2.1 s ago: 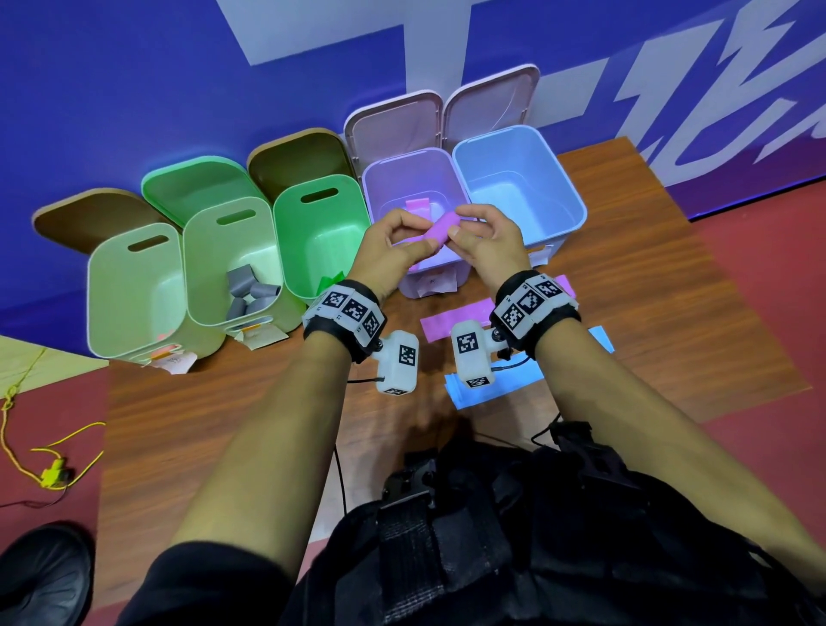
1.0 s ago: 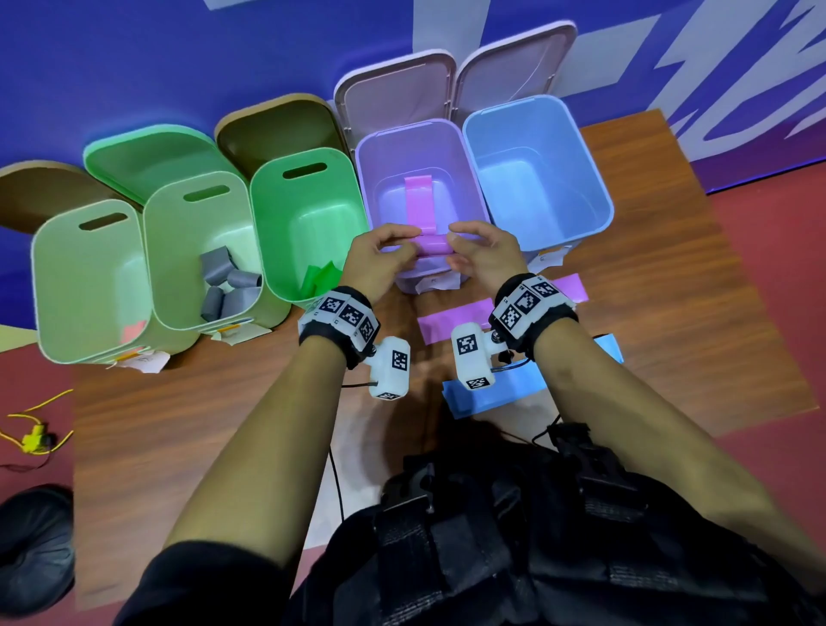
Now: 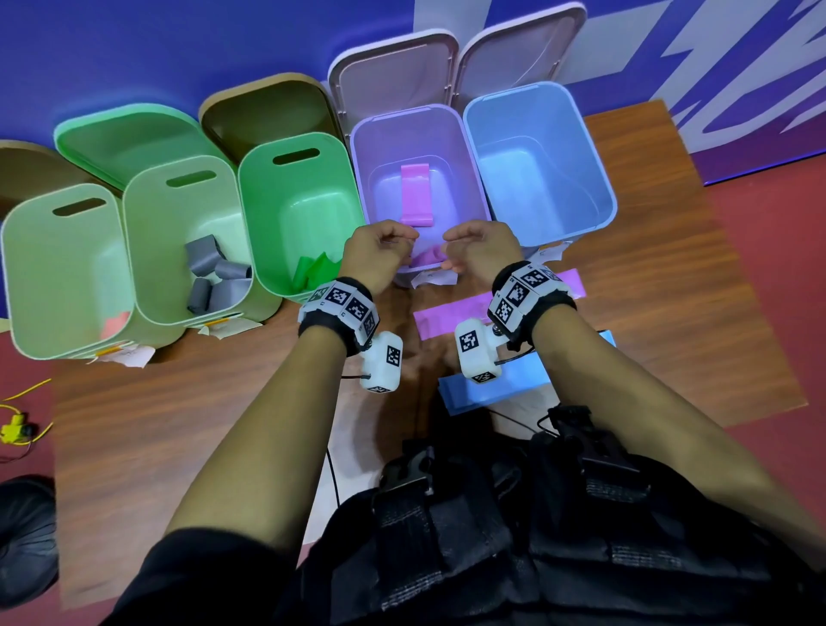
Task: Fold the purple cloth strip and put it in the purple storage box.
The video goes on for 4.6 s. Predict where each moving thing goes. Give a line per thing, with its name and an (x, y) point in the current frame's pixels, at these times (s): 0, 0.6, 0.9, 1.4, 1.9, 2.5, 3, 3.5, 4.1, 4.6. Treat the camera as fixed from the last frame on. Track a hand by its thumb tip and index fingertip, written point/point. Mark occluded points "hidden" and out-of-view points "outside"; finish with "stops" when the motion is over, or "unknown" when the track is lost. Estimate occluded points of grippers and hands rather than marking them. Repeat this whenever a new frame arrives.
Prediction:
purple cloth strip: (480, 307) (480, 307) (480, 307) (503, 303) (510, 301) (526, 299) (469, 280) (446, 281) (459, 283) (442, 291)
left hand: (401, 249)/(415, 241) (407, 296)/(417, 298) (410, 319)/(421, 317) (406, 326)/(422, 318) (412, 320)/(428, 313) (440, 299)/(439, 296) (445, 249)/(442, 245) (446, 236)/(448, 228) (451, 251)/(452, 243) (443, 251)/(445, 243)
right hand: (450, 251)/(446, 243) (452, 294)/(445, 293) (446, 313)/(440, 311) (423, 337)/(427, 326) (431, 330)/(426, 321) (447, 298)/(451, 303) (463, 246)/(460, 249) (468, 226)/(464, 224) (467, 250)/(466, 238) (466, 251)/(461, 238)

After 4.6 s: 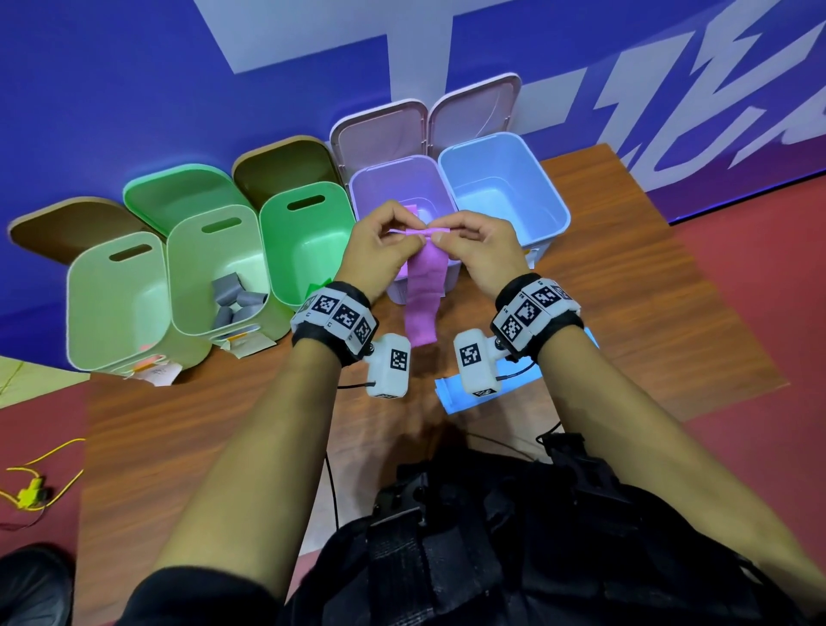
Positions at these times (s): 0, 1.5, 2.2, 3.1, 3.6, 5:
purple cloth strip: (425, 284) (420, 281) (438, 281) (423, 280) (434, 270) (424, 268)
left hand: (419, 241)/(418, 232) (419, 238)/(416, 226) (416, 241)/(416, 231) (415, 234)/(415, 227) (408, 224)/(417, 215) (414, 233)/(423, 231)

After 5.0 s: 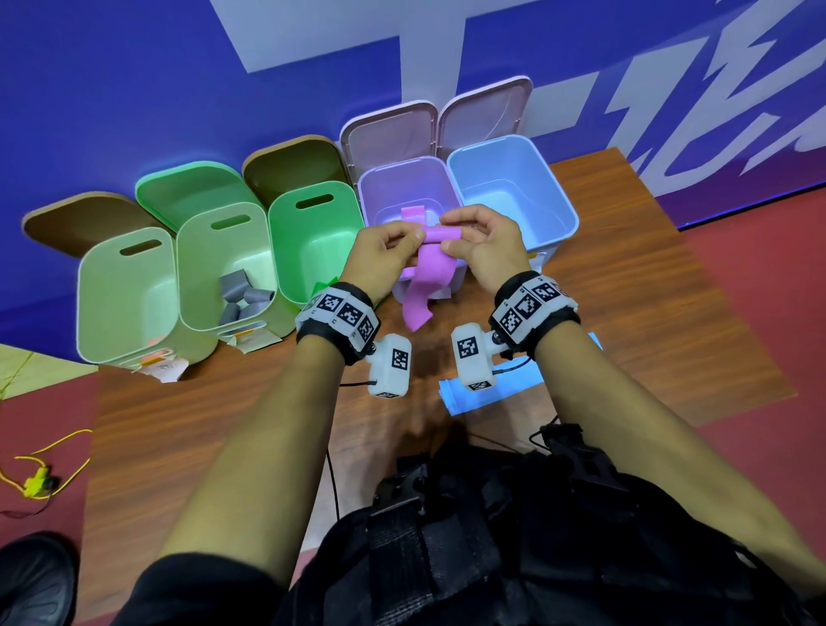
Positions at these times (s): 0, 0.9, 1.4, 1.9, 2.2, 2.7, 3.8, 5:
purple cloth strip: (431, 270) (438, 269) (430, 271) (428, 268) (430, 266) (429, 258) (435, 251) (433, 242)
left hand: (422, 234)/(430, 232) (419, 240)/(425, 223) (421, 243)/(421, 228) (416, 247)/(419, 228) (417, 247)/(419, 228) (416, 247)/(419, 226) (426, 249)/(422, 234) (431, 252)/(427, 236)
right hand: (449, 251)/(447, 225) (443, 243)/(441, 228) (442, 240)/(441, 226) (439, 241)/(437, 220) (437, 238)/(437, 226) (440, 236)/(438, 226) (440, 236)/(438, 226) (442, 247)/(442, 233)

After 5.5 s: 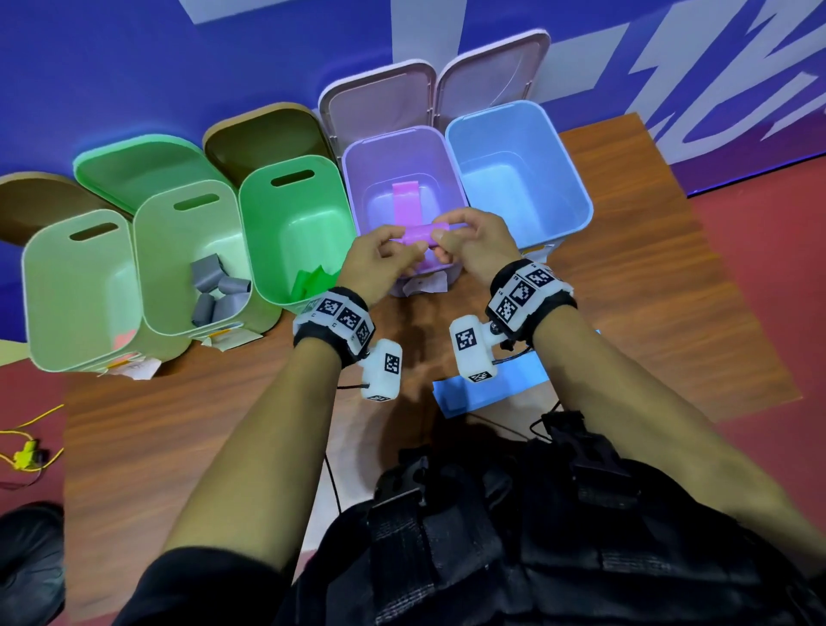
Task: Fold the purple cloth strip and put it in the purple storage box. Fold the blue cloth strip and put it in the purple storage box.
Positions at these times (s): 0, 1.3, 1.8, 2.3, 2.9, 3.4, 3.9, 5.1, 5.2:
blue cloth strip: (516, 374) (516, 374) (516, 374) (523, 372) (529, 368) (484, 326) (457, 272) (453, 267) (453, 265)
left hand: (419, 249)/(408, 241) (406, 264)/(409, 264) (445, 342)/(443, 344) (433, 392)/(447, 386) (447, 374)/(447, 369) (444, 285)/(457, 278) (438, 230)/(445, 217) (438, 222)/(443, 214) (436, 220)/(441, 215)
right hand: (438, 237)/(437, 229) (438, 256)/(426, 256) (469, 331)/(463, 328) (445, 395)/(448, 388) (455, 374)/(454, 374) (473, 285)/(476, 279) (466, 225)/(468, 211) (464, 214)/(462, 217) (462, 213)/(461, 215)

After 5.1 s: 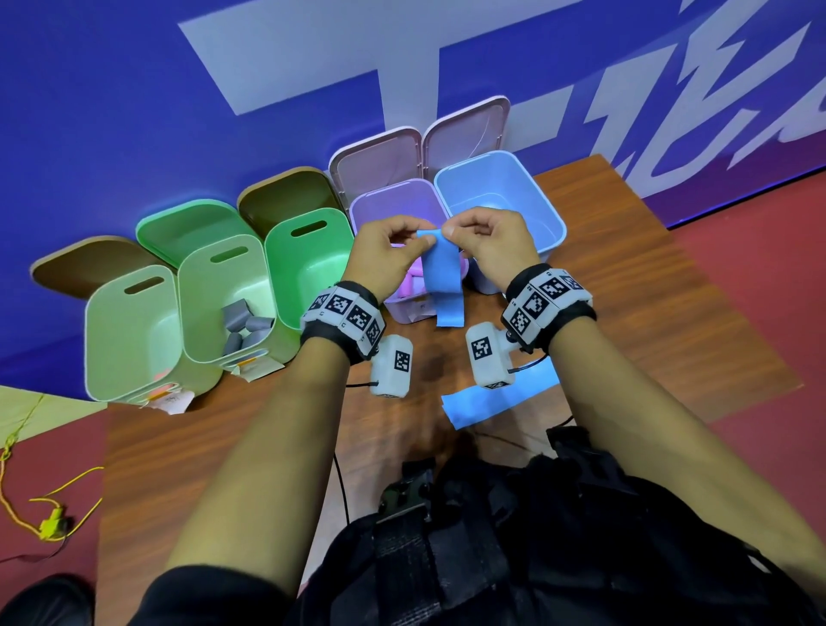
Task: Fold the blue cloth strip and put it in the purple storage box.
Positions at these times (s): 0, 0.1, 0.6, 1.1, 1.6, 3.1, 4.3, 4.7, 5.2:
blue cloth strip: (444, 275) (444, 274) (446, 271) (444, 270) (441, 268) (446, 266) (447, 263) stops
right hand: (448, 231)/(446, 232) (446, 229)/(445, 230) (446, 232)/(444, 225) (446, 230)/(441, 224) (443, 235)/(439, 225) (450, 228)/(447, 224) (447, 227)/(449, 228) (444, 230)/(443, 211) (449, 234)/(445, 220)

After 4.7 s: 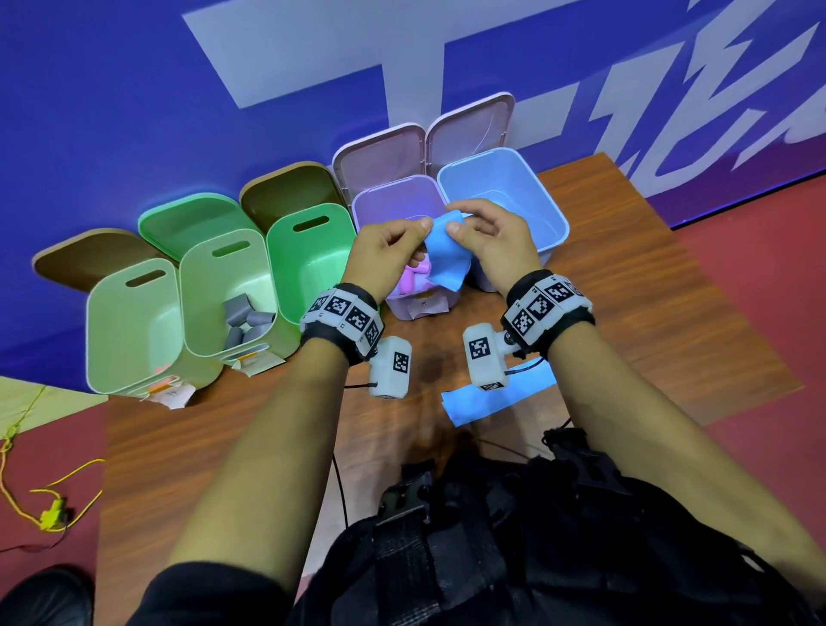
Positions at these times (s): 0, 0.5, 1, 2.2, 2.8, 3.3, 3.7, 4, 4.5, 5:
left hand: (424, 223)/(429, 241) (430, 232)/(430, 230) (441, 238)/(435, 228) (440, 238)/(434, 230) (438, 240)/(436, 230) (436, 237)/(440, 239) (430, 233)/(438, 226) (439, 242)/(437, 228) (432, 231)/(435, 241) (447, 235)/(445, 246)
right hand: (447, 227)/(446, 208) (451, 231)/(448, 217) (452, 218)/(448, 223) (452, 228)/(448, 224) (468, 233)/(448, 217) (465, 253)/(447, 226) (460, 244)/(445, 225) (456, 231)/(447, 226) (446, 238)/(444, 236) (463, 226)/(456, 252)

